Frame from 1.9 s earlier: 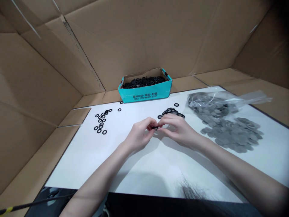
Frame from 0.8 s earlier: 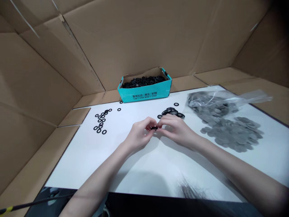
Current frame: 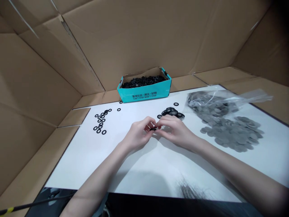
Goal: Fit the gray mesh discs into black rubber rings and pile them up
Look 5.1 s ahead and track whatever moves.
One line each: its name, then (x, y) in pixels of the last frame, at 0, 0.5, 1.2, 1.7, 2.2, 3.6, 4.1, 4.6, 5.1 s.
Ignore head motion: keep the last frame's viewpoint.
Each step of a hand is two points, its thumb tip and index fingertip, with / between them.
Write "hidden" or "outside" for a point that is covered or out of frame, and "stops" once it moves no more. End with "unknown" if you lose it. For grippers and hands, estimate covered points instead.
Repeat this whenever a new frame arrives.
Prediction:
black rubber ring with gray mesh: (154, 128) (153, 129) (153, 129) (155, 126) (156, 128) (157, 127) (157, 127) (172, 108) (170, 110)
left hand: (153, 131)/(155, 128) (153, 131)/(155, 131) (152, 131)/(156, 129) (157, 131)/(158, 122) (159, 132)/(159, 121) (153, 128)/(163, 123) (155, 129)/(162, 124) (145, 120)/(149, 110) (120, 111)/(123, 107)
right hand: (155, 130)/(157, 132) (157, 128)/(160, 133) (157, 129)/(159, 133) (155, 126)/(158, 130) (155, 127)/(157, 131) (154, 128)/(155, 131) (154, 128)/(154, 131) (171, 110)/(172, 110) (173, 110)/(172, 109)

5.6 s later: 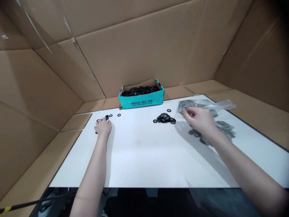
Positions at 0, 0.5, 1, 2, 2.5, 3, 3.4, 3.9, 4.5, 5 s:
black rubber ring: hidden hidden (109, 118) (148, 128) (150, 130) (152, 131) stops
gray mesh disc: hidden hidden (200, 121) (150, 126) (151, 129) (152, 130) stops
left hand: (109, 121)/(107, 119) (107, 121)/(108, 119) (109, 122)/(111, 119) (152, 128)/(151, 124) (154, 129)/(152, 124) (155, 130)/(153, 124) (154, 130)/(153, 127) (151, 130)/(153, 126) (151, 130)/(154, 128) (151, 131)/(152, 130)
right hand: (183, 111)/(185, 118) (200, 122)/(200, 121) (200, 121)/(202, 121) (153, 127)/(149, 123) (154, 129)/(150, 126) (154, 130)/(151, 131) (154, 130)/(154, 133) (152, 133)/(153, 135) (154, 132)/(155, 136) (153, 133)/(157, 137)

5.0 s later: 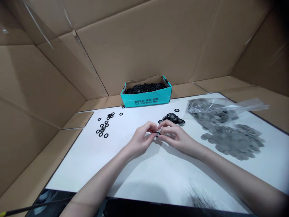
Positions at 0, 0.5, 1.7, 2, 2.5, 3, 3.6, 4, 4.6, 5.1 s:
left hand: (156, 133)/(157, 133) (156, 134)/(156, 133) (158, 136)/(159, 135) (158, 136)/(158, 134) (159, 138)/(159, 137) (157, 139)/(158, 137) (159, 137)/(161, 135) (159, 138)/(159, 135) (156, 140)/(160, 135) (158, 138)/(160, 134)
right hand: (159, 135)/(163, 141) (158, 136)/(164, 142) (159, 136)/(159, 138) (159, 136)/(159, 140) (159, 137)/(156, 143) (158, 138)/(160, 144) (158, 138)/(155, 139) (159, 138)/(159, 143) (159, 138)/(158, 141) (159, 137)/(160, 143)

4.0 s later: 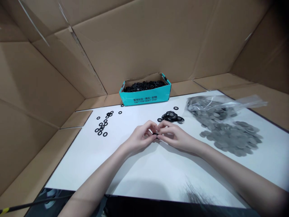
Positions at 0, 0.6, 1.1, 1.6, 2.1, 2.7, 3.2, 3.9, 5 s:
left hand: (158, 136)/(158, 133) (155, 138)/(159, 133) (157, 136)/(159, 132) (156, 137)/(159, 136) (154, 137)/(158, 135) (156, 136)/(158, 136) (155, 137)/(157, 136) (161, 138)/(158, 126) (161, 136)/(163, 128)
right hand: (158, 136)/(158, 141) (158, 136)/(157, 139) (158, 136)/(159, 141) (158, 136)/(159, 141) (158, 136)/(157, 139) (159, 135)/(158, 138) (159, 136)/(159, 139) (157, 130)/(159, 137) (157, 132)/(158, 135)

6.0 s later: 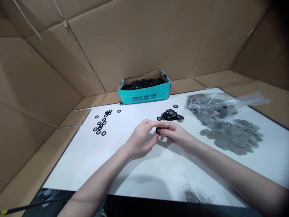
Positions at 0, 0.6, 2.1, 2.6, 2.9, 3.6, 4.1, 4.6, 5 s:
black rubber ring: (158, 131) (159, 133) (159, 128) (158, 129) (158, 130) (169, 116) (169, 115) hidden hidden
gray mesh disc: (158, 131) (159, 133) (159, 128) (158, 129) (158, 130) (169, 116) (169, 115) hidden hidden
left hand: (158, 135)/(166, 126) (160, 137)/(162, 125) (157, 132)/(156, 121) (158, 132)/(155, 121) (158, 133)/(164, 126) (134, 114)/(134, 106) (122, 112)/(123, 106) (108, 118)/(108, 113) (108, 117)/(109, 113)
right hand: (156, 130)/(156, 133) (156, 133)/(159, 137) (157, 129)/(160, 131) (156, 131)/(159, 133) (155, 130)/(157, 132) (171, 116)/(171, 116) (171, 115)/(169, 114) (170, 118)/(169, 111) (202, 118)/(196, 117)

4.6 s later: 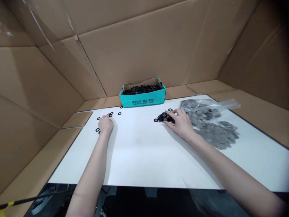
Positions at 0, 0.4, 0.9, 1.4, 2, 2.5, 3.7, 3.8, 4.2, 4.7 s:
black rubber ring: hidden hidden (111, 116) (111, 116) (133, 118) (146, 126) (150, 128) stops
gray mesh disc: hidden hidden hidden (202, 121) (177, 112) (148, 125) (150, 127) stops
left hand: (109, 120)/(109, 116) (109, 119)/(110, 116) (110, 120)/(112, 115) (111, 118)/(113, 115) (133, 118)/(132, 117) (148, 127)/(146, 123) (150, 127)/(149, 123) (151, 128)/(150, 123) (151, 127)/(150, 122) (150, 127)/(148, 125)
right hand: (165, 120)/(165, 114) (192, 120)/(187, 119) (205, 124)/(206, 123) (202, 121)/(203, 121) (178, 113)/(178, 112) (149, 126)/(148, 125) (152, 129)/(153, 132) stops

